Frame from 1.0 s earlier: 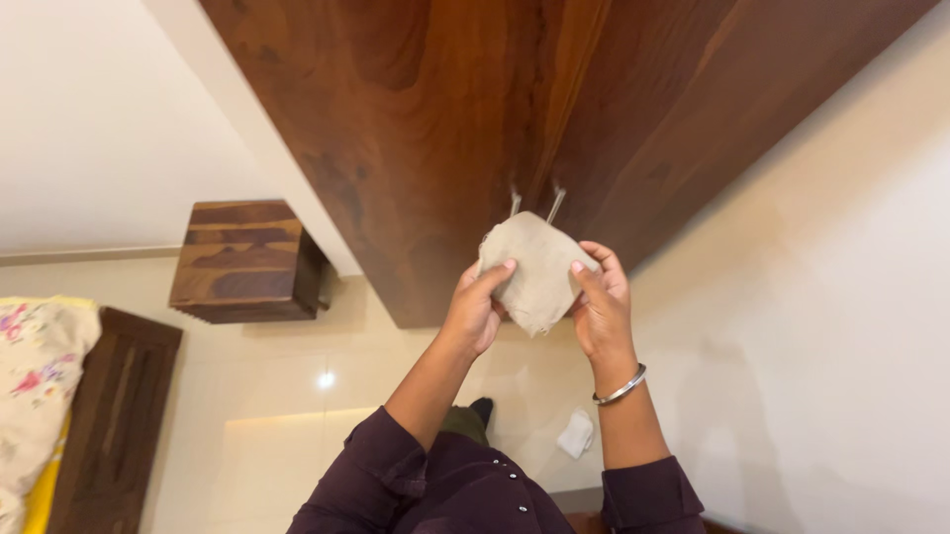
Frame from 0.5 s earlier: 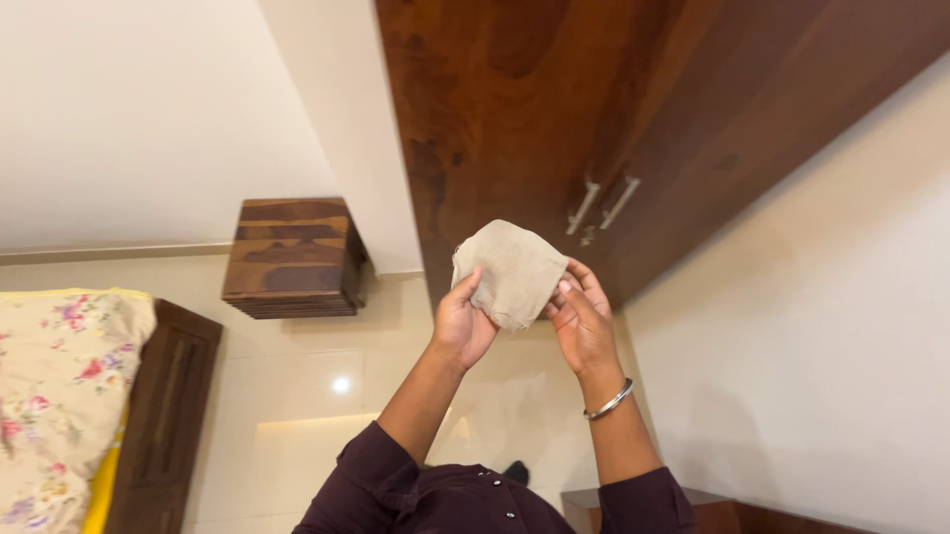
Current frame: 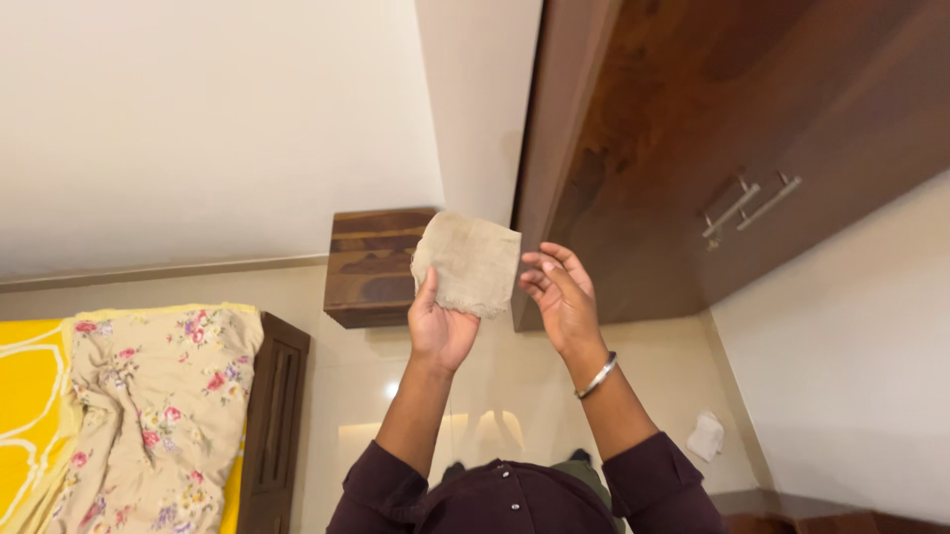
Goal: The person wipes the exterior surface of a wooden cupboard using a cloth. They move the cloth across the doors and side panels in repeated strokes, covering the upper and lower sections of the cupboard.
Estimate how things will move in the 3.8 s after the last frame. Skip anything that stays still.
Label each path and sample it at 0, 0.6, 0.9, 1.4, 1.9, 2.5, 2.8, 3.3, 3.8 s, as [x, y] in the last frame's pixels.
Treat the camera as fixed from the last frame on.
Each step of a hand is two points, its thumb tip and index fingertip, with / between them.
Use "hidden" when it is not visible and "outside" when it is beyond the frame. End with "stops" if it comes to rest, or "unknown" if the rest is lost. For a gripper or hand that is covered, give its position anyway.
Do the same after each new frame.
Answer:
folded beige cloth: [469, 264] [451, 155] [513, 51] outside outside outside outside outside [526, 29]
left hand: [429, 268]/[454, 242] [418, 159]/[444, 141] [499, 66]/[517, 50] [562, 2]/outside outside outside outside outside [530, 32]/[533, 8]
right hand: [550, 266]/[546, 249] [570, 133]/[589, 107] [578, 67]/[641, 14] [576, 58]/[658, 19] [578, 69]/[669, 51] [576, 61]/[656, 38] [575, 66]/[656, 42] [574, 73]/[654, 45] [574, 74]/[654, 45]

